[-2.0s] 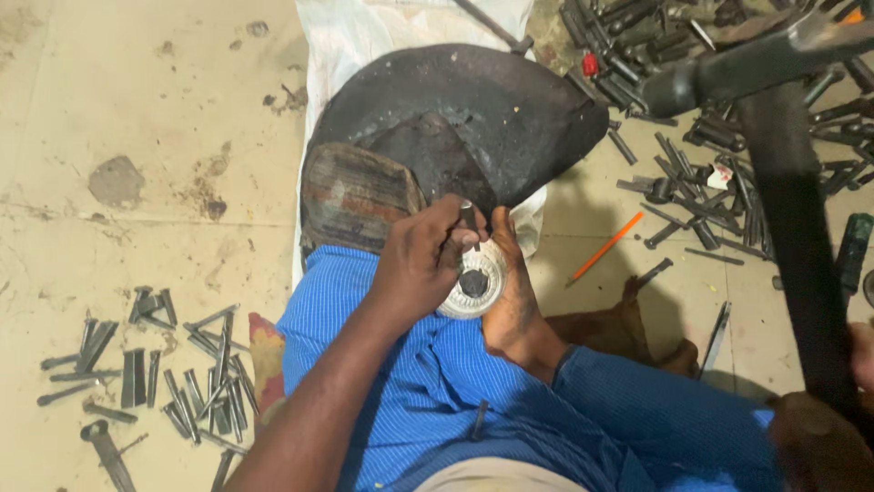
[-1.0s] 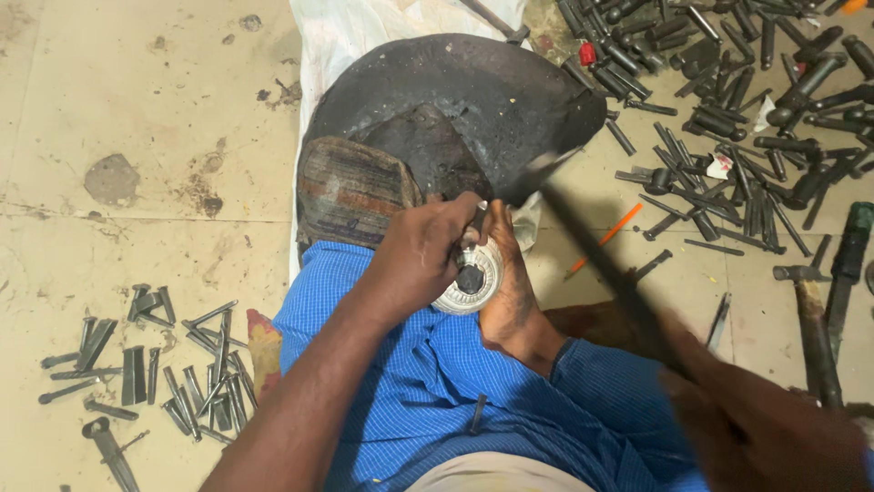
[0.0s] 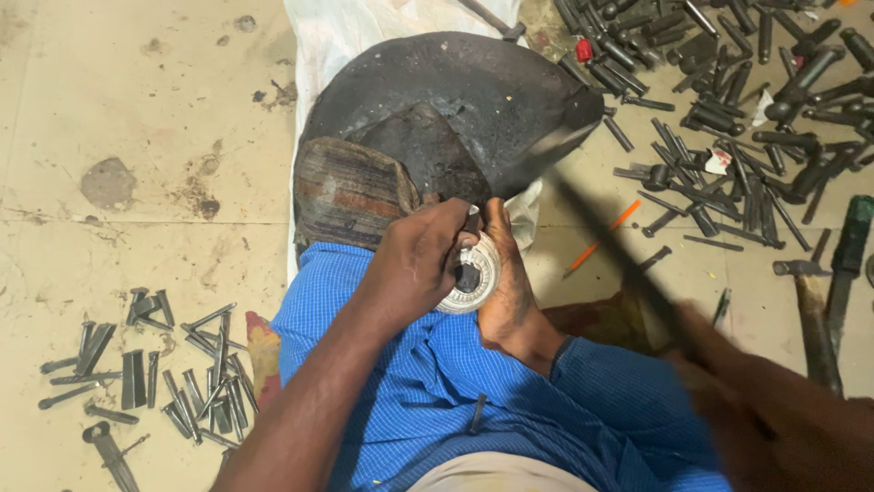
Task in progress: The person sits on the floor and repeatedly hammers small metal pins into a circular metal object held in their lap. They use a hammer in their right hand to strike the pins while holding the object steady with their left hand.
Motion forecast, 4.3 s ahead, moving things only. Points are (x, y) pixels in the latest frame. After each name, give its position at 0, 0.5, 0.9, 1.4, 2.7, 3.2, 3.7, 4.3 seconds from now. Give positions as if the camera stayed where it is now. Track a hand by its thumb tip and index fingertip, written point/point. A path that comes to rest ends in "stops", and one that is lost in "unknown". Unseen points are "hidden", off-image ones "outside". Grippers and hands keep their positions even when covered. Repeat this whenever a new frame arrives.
dark-handled steel hammer: (608, 246) (702, 262) (728, 249) (765, 231) (708, 290) (637, 290) (711, 288) (616, 294)
slim steel punch: (471, 220) (488, 222) (493, 226) (482, 216) (516, 230) (511, 225) (512, 226) (519, 232)
left hand: (473, 232)/(465, 225) (468, 244)/(480, 227) (476, 244)/(495, 221) (480, 233)/(472, 219) (490, 249)/(525, 201) (493, 241)/(506, 220) (490, 255)/(502, 226) (500, 257)/(518, 227)
right hand: (497, 214)/(458, 211) (509, 214)/(464, 212) (514, 219)/(462, 212) (506, 209)/(466, 216) (510, 243)/(483, 223) (643, 321)/(596, 269) (522, 225)/(482, 220) (611, 319)/(594, 268)

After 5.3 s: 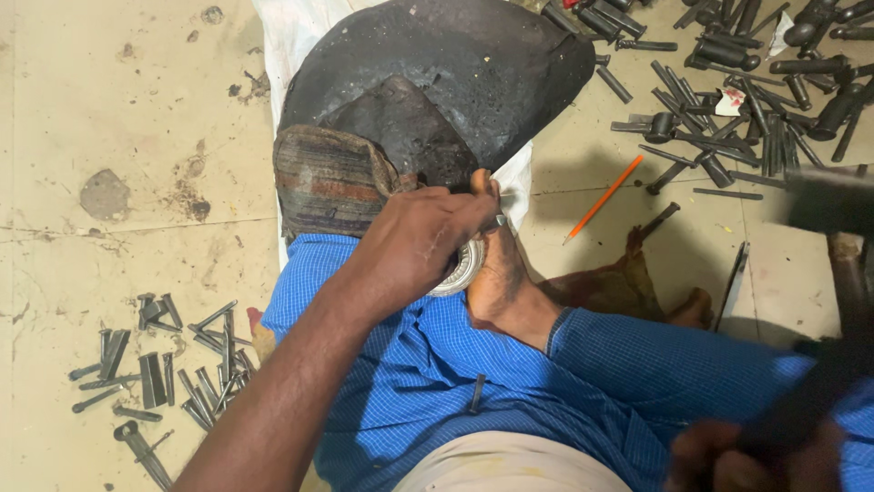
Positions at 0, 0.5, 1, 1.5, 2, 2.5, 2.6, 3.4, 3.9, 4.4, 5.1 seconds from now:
dark-handled steel hammer: (840, 328) (711, 277) (774, 268) (676, 270) (685, 292) (689, 289) (731, 281) (530, 213) (452, 138) (589, 229) (520, 215)
embossed round silver vessel: (457, 265) (457, 265) (457, 265) (457, 265) (457, 265) (457, 265) (457, 265) (429, 248) (420, 248) (439, 244) (439, 244)
slim steel punch: (494, 223) (469, 204) (488, 215) (485, 216) (503, 230) (457, 189) (406, 160) (364, 204) (341, 297) (319, 183) (352, 198)
left hand: (475, 232)/(488, 213) (456, 228)/(464, 196) (469, 233)/(486, 200) (470, 239)/(488, 210) (477, 241)/(502, 218) (437, 213)/(462, 194) (416, 178)/(424, 169) (344, 191)/(355, 189) (333, 290)/(344, 284) (338, 198)/(334, 177) (361, 211)/(361, 199)
right hand: (676, 423)/(685, 384) (693, 415)/(718, 363) (726, 415)/(736, 380) (675, 404)/(698, 359) (675, 425)/(697, 379) (660, 399)/(685, 353) (656, 394)/(675, 357) (469, 316)/(482, 298) (433, 239)/(437, 200) (606, 320)/(611, 280) (439, 193)/(395, 196)

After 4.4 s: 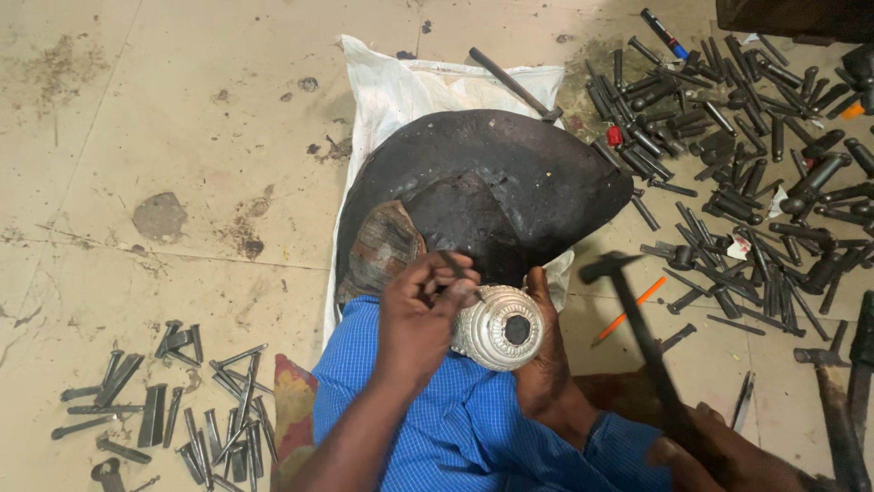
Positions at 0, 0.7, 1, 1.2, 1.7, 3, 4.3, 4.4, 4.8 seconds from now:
dark-handled steel hammer: (645, 342) (614, 325) (700, 277) (634, 309) (712, 279) (744, 254) hidden hidden (767, 251)
slim steel punch: (452, 267) (490, 288) (493, 288) (498, 291) (504, 280) (506, 279) (529, 276) (529, 277) (517, 271)
left hand: (466, 283)/(466, 264) (495, 301)/(498, 290) (497, 305)/(500, 293) (497, 304)/(496, 294) (503, 295)/(506, 271) (513, 294)/(504, 283) (523, 299)/(527, 292) (524, 302)/(526, 294) (517, 291)/(515, 275)
right hand: (659, 430)/(661, 391) (541, 291)/(497, 286) (546, 284)/(494, 284) (546, 295)/(502, 286) (548, 284)/(501, 278) (550, 279)/(502, 279) (555, 279)/(514, 277) (557, 285)/(514, 278) (551, 277)/(509, 278)

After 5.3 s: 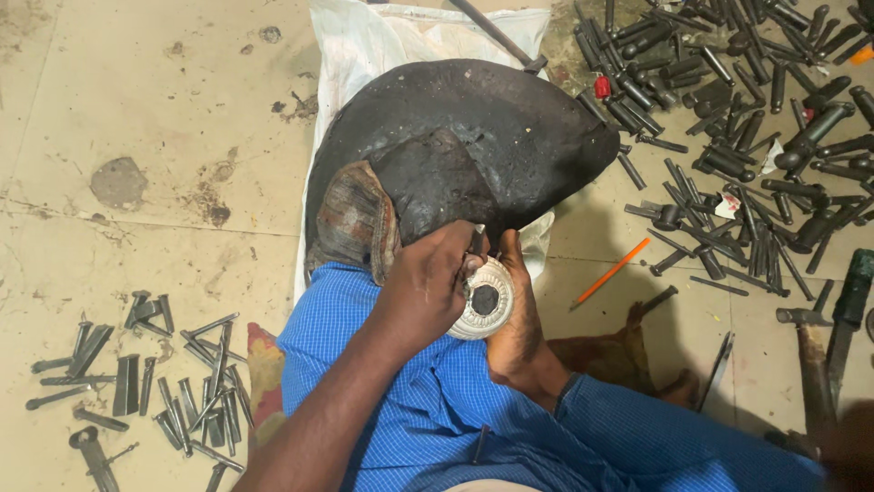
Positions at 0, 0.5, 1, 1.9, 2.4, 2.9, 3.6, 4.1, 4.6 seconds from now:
dark-handled steel hammer: (735, 220) (729, 233) (668, 251) (575, 279) (729, 253) (773, 224) (844, 178) (619, 273) (776, 249)
slim steel punch: (477, 241) (476, 237) (489, 242) (492, 241) (500, 228) (503, 234) (504, 230) (510, 235) (516, 236)
left hand: (473, 262)/(476, 228) (477, 259)/(475, 243) (476, 267)/(485, 251) (482, 264)/(490, 230) (485, 253)/(498, 236) (491, 256)/(501, 248) (486, 258)/(501, 222) (492, 257)/(504, 228) (492, 260)/(510, 244)
right hand: (518, 246)/(468, 240) (517, 243)/(476, 241) (521, 248)/(476, 241) (527, 252)/(485, 236) (531, 236)/(486, 235) (533, 248)/(487, 234) (534, 236)/(489, 237) (543, 245)/(499, 227) (539, 241)/(500, 236)

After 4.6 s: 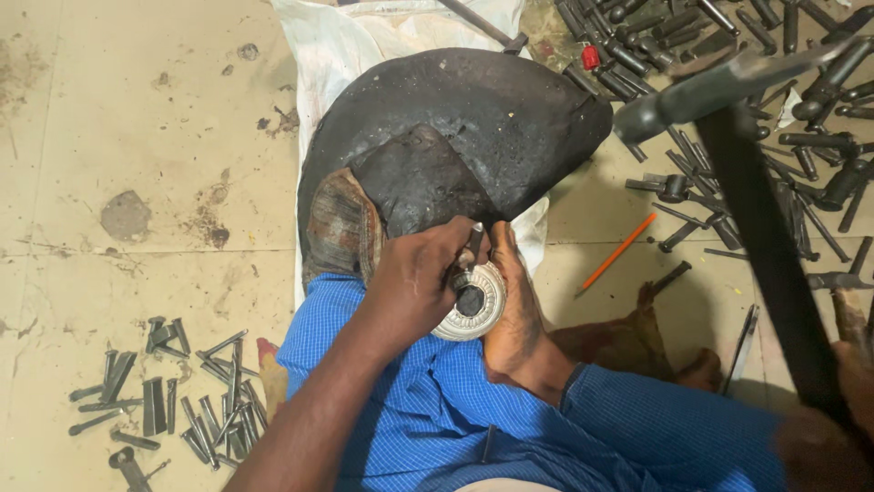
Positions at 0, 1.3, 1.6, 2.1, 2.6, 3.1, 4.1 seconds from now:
dark-handled steel hammer: (762, 225) (544, 448) (524, 489) (501, 469) hidden hidden (447, 479)
embossed round silver vessel: (468, 299) (468, 299) (468, 299) (472, 285) (455, 270) (453, 276) (474, 286)
slim steel punch: (474, 241) (373, 396) (417, 430) (432, 424) stops
left hand: (454, 267)/(468, 249) (393, 422)/(381, 402) (428, 419)/(399, 386) (517, 344)/(450, 213) (492, 281)/(398, 188) (492, 293)/(388, 198) (505, 351)/(427, 274)
right hand: (510, 239)/(469, 237) (532, 240)/(472, 237) (546, 250)/(484, 244) (570, 261)/(536, 246) (510, 312)/(556, 256) (495, 313)/(544, 250) (503, 312)/(507, 262)

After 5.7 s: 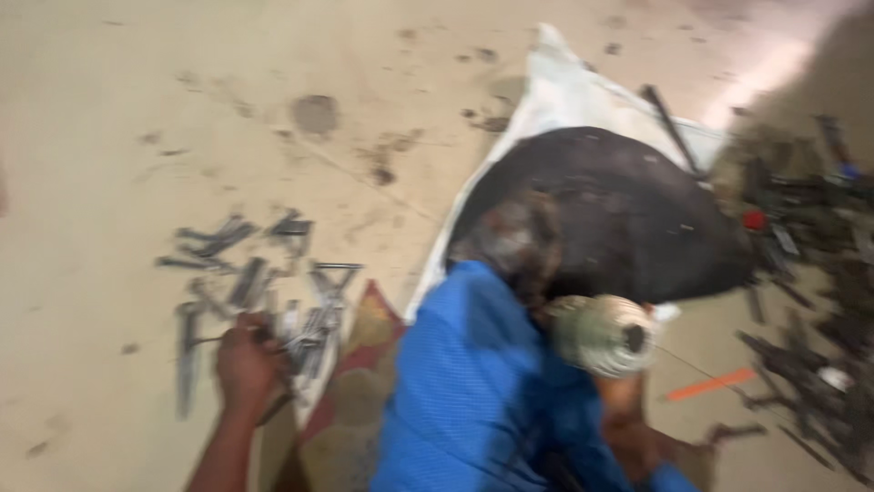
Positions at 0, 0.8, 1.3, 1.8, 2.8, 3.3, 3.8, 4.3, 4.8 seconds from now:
dark-handled steel hammer: hidden (794, 438) (798, 393) (734, 369) outside outside (745, 379) outside outside
short steel punch with flared head: (269, 335) (620, 296) (645, 303) (647, 306) (647, 299) (648, 300) (649, 301) (582, 264) (655, 295)
left hand: (268, 324)/(262, 308) (629, 305)/(628, 291) (650, 308)/(654, 293) (646, 307)/(655, 296) (648, 301)/(653, 287) (653, 306)/(659, 295) (649, 303)/(657, 292) (592, 272)/(594, 252) (655, 304)/(665, 296)
right hand: (651, 332)/(610, 320) (692, 375)/(665, 348) outside outside/(818, 447) outside outside outside/(868, 471) outside outside

